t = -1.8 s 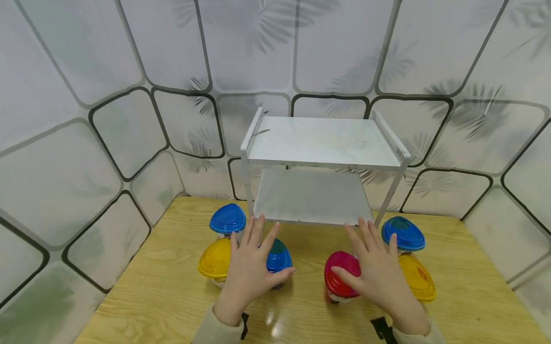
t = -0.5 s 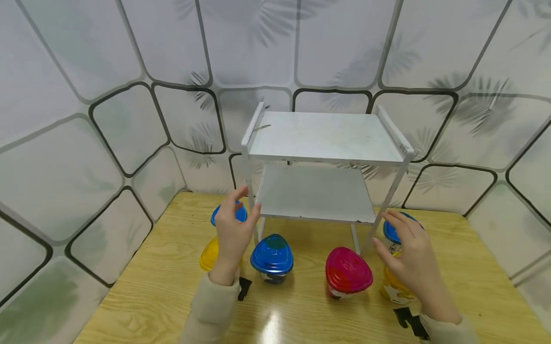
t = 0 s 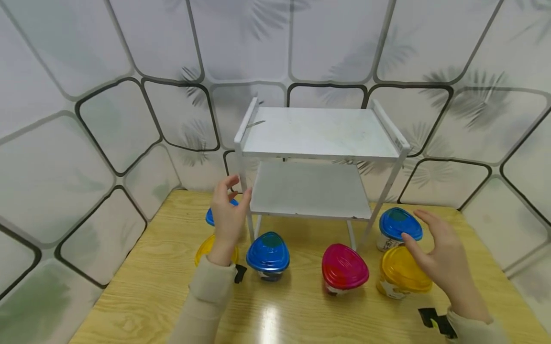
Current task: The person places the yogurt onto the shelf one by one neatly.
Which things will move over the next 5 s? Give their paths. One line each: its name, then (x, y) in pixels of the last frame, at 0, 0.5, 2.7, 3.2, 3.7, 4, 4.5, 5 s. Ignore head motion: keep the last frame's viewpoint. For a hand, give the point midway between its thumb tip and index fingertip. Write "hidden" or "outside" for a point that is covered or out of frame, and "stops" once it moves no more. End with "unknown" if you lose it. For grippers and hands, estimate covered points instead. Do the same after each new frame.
blue-lidded yogurt cup: (399, 229) (399, 229) hidden hidden hidden (433, 214) (438, 212) (440, 208)
right hand: (406, 222) (427, 227) unknown

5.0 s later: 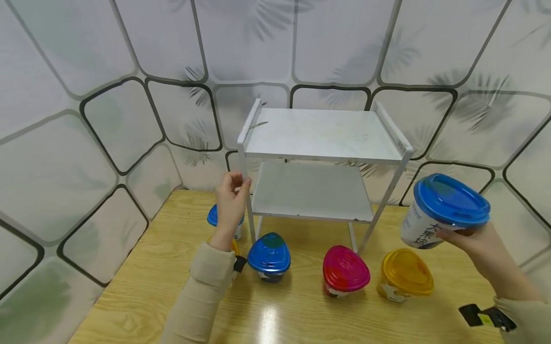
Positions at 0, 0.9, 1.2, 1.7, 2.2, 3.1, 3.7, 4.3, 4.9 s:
blue-lidded yogurt cup: (444, 211) (420, 193) (414, 184) (401, 163) (386, 142) (347, 116) (308, 115) (288, 113) (274, 111)
right hand: (436, 212) (413, 195) (406, 187) (391, 165) (377, 141) (339, 116) (304, 116) (286, 113) (275, 112)

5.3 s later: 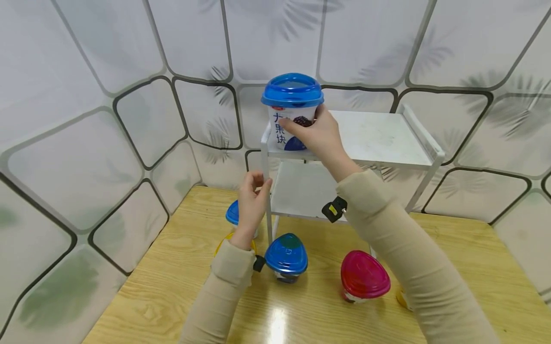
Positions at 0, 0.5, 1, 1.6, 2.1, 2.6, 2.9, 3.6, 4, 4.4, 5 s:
right hand: (292, 113) (289, 114) (293, 113) (320, 118) (339, 143) (349, 183) (355, 195) (400, 218) (417, 229) (425, 236) (443, 257)

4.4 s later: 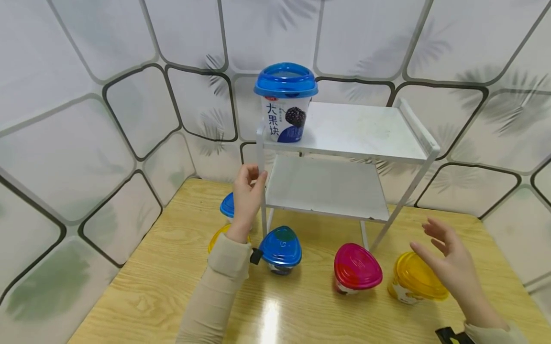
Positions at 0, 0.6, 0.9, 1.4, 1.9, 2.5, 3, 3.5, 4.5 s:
right hand: (418, 229) (435, 250) (442, 260) (448, 271) (441, 279) (424, 281) (417, 281) (414, 279) (408, 282)

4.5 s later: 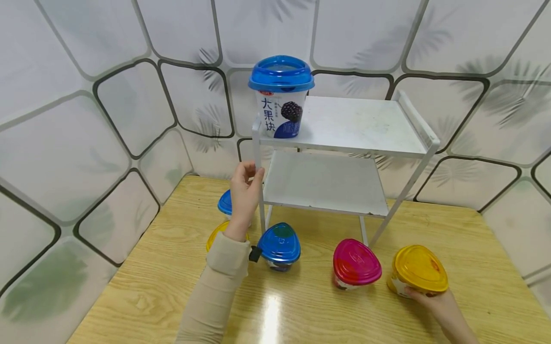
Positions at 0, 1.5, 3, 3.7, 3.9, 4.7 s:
yellow-lidded yogurt cup: (418, 271) (421, 268) (427, 251) (415, 242) (413, 240) (414, 229)
right hand: (407, 277) (412, 273) (414, 259) (403, 252) (401, 250) (402, 238)

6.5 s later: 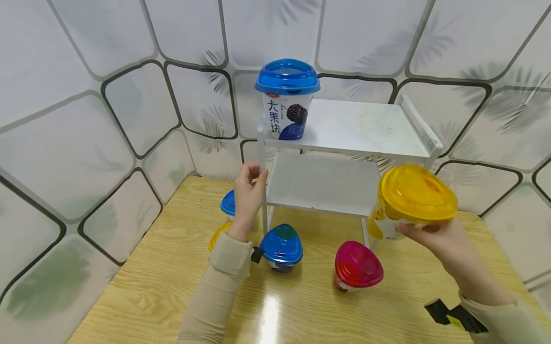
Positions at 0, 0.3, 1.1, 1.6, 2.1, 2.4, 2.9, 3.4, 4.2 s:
yellow-lidded yogurt cup: (412, 202) (414, 190) (416, 167) (413, 150) (407, 124) (400, 110) (388, 106) (382, 109) (369, 108)
right hand: (399, 211) (399, 200) (402, 175) (397, 158) (390, 132) (385, 117) (379, 109) (376, 112) (366, 108)

